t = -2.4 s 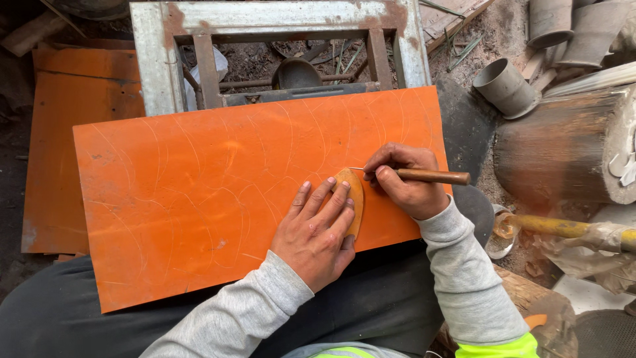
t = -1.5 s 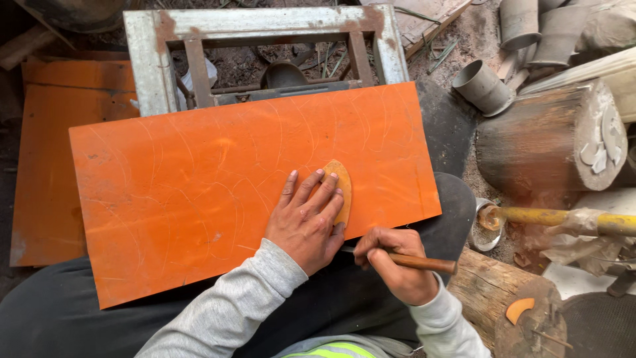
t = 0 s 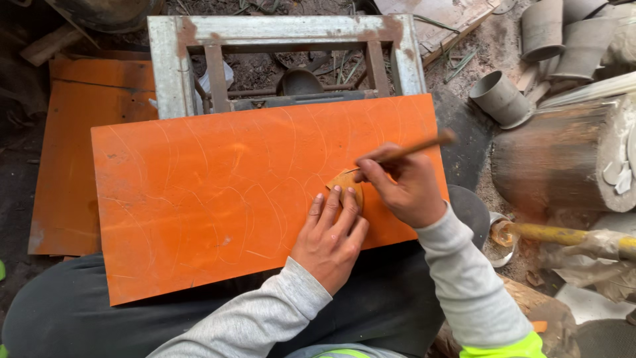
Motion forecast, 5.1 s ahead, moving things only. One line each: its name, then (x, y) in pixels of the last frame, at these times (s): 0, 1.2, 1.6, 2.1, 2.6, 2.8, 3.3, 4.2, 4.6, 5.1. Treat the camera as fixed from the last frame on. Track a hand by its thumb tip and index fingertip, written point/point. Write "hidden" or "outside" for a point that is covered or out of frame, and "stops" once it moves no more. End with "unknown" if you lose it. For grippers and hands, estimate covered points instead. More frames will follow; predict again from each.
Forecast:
curved tan-orange template: (351, 191) (352, 201) (353, 195) (350, 187) (350, 188) (354, 207) (305, 227) (371, 217) (370, 205) (372, 206)
wooden-handled scribe: (399, 154) (387, 175) (375, 186) (365, 180) (377, 227) (442, 219) (467, 230) (384, 253) (389, 249) (390, 250)
left hand: (355, 233)/(354, 217) (351, 235)/(347, 188) (353, 238)/(343, 182) (354, 233)/(340, 178) (352, 240)/(339, 182) (355, 241)/(345, 184) (306, 269)/(294, 215) (340, 191)/(356, 171) (332, 192)/(353, 172) (336, 195)/(355, 174)
right hand: (365, 165)/(362, 164) (363, 196)/(363, 192) (353, 211)/(355, 206) (350, 210)/(350, 204) (356, 213)/(352, 203) (398, 205)/(400, 199) (456, 203)/(441, 192) (352, 250)/(374, 215) (366, 237)/(373, 213) (368, 238)/(373, 214)

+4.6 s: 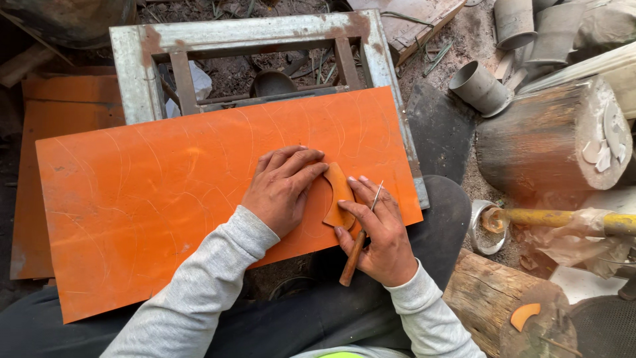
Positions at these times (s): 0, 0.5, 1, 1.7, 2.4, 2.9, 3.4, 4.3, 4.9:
left hand: (303, 186)/(322, 164) (307, 188)/(324, 166) (307, 188)/(323, 166) (307, 188)/(321, 167) (307, 188)/(320, 167) (307, 188)/(320, 167) (306, 188)/(321, 169) (296, 182)/(312, 159) (307, 199)/(320, 182)

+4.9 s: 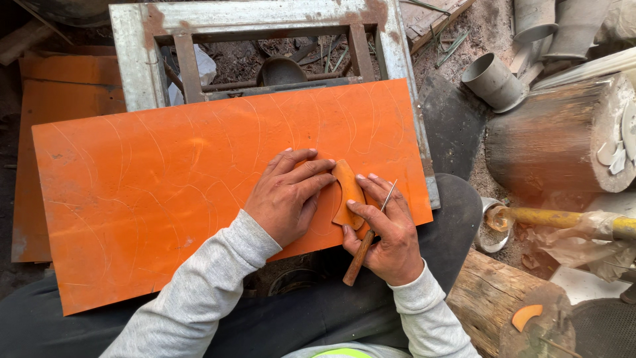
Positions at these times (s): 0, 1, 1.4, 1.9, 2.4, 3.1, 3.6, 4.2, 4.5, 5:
curved tan-orange template: (350, 194) (354, 191) (358, 188) (355, 191) (349, 193) (346, 189) (338, 179) (336, 175) (339, 178) (349, 185)
wooden-handled scribe: (370, 237) (406, 167) (406, 171) (404, 256) (391, 271) (447, 237) (346, 118) (349, 117) (372, 107) (376, 123)
left hand: (315, 195)/(328, 178) (345, 223)/(347, 195) (348, 222)/(348, 192) (349, 224)/(347, 191) (336, 215)/(345, 195) (334, 215)/(343, 193) (357, 216)/(350, 201) (354, 214)/(348, 201) (352, 216)/(349, 199) (348, 222)/(350, 201)
right hand: (347, 228)/(350, 206) (373, 161)/(365, 160) (374, 162)/(365, 163) (384, 224)/(376, 220) (367, 249)/(361, 242) (418, 218)/(415, 205) (330, 143)/(333, 144) (329, 146)/(332, 147) (349, 137)/(355, 141) (350, 141)/(347, 144)

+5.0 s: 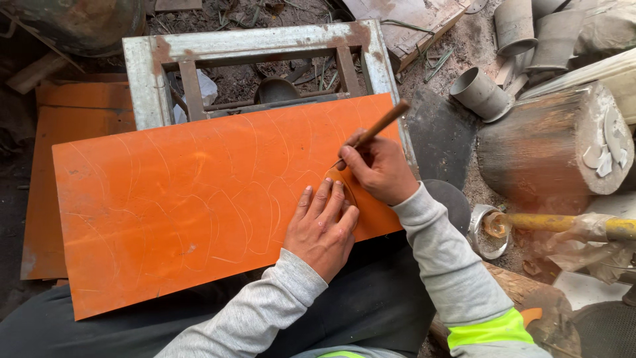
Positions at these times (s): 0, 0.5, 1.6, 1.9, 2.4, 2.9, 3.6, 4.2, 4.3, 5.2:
large orange rectangular sheet: (237, 201) (237, 201) (237, 201) (237, 201) (237, 199) (226, 199) (220, 204) (214, 204) stops
curved tan-orange template: (346, 194) (345, 194) (336, 199) (334, 201) (347, 199) (330, 202) (352, 209) (355, 205) stops
wooden-handled scribe: (370, 134) (409, 125) (360, 166) (361, 207) (423, 226) (414, 242) (386, 259) (371, 261) stops
left hand: (346, 229)/(347, 209) (346, 225)/(347, 204) (346, 230)/(323, 173) (345, 229)/(323, 172) (347, 235)/(340, 203) (336, 244)/(318, 208) (340, 175)/(355, 167) (313, 211)/(335, 182) (309, 207)/(331, 177) (313, 204)/(325, 184)
right hand: (346, 152)/(344, 155) (375, 143)/(373, 146) (340, 189)/(340, 183) (340, 197)/(335, 187) (421, 197)/(413, 182) (408, 217)/(399, 204) (368, 238)/(372, 220) (352, 246)/(360, 229) stops

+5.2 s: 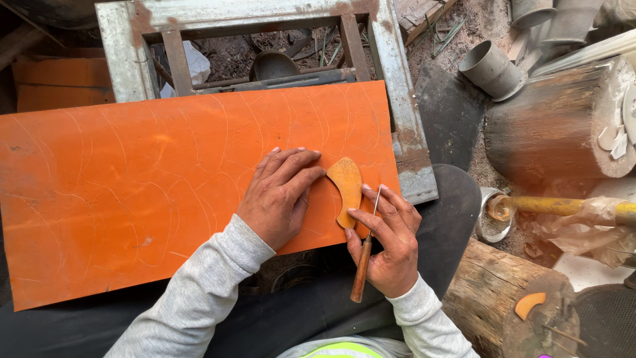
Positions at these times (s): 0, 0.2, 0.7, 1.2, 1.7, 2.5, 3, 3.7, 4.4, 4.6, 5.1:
wooden-handled scribe: (366, 249) (367, 248) (366, 246) (365, 245) (365, 245) (365, 244) (361, 244) (407, 154) (402, 144) (401, 158) (413, 259)
left hand: (306, 190)/(320, 168) (305, 191)/(320, 169) (306, 190)/(319, 167) (305, 191)/(318, 166) (304, 190)/(318, 162) (302, 194)/(320, 168) (317, 206)/(328, 171) (342, 222)/(342, 185) stops
right hand: (347, 232)/(352, 213) (348, 232)/(352, 212) (348, 230)/(351, 208) (346, 229)/(349, 208) (346, 229)/(349, 209) (346, 228)/(350, 208) (348, 228)/(351, 207) (380, 149)/(374, 148) (372, 145)/(364, 146) (371, 151)/(363, 152) (385, 242)/(378, 239)

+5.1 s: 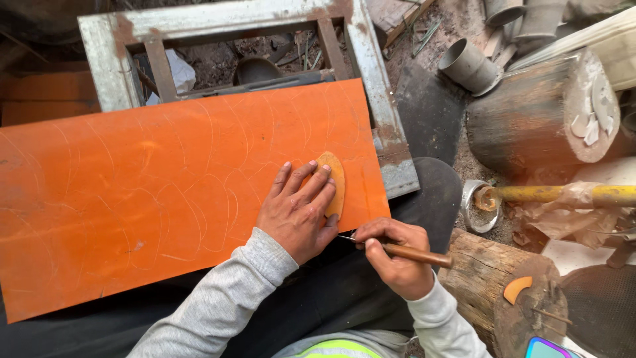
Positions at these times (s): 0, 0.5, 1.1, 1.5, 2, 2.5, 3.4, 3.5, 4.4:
wooden-handled scribe: (399, 251) (369, 266) (383, 265) (401, 154) (342, 123) (363, 106) (350, 164) (346, 160) (420, 191)
left hand: (332, 219)/(330, 182) (323, 212)/(330, 195) (324, 212)/(331, 192) (335, 216)/(335, 198) (337, 216)/(336, 199) (333, 212)/(335, 199) (332, 215)/(307, 163) (333, 217)/(306, 164) (349, 250)/(344, 217)
right hand: (371, 236)/(365, 233) (347, 243)/(342, 233) (365, 233)/(364, 225) (360, 151)/(357, 156) (323, 147)/(321, 146) (347, 128)/(348, 129) (331, 194)/(332, 193) (330, 187)/(332, 185) (397, 179)/(388, 172)

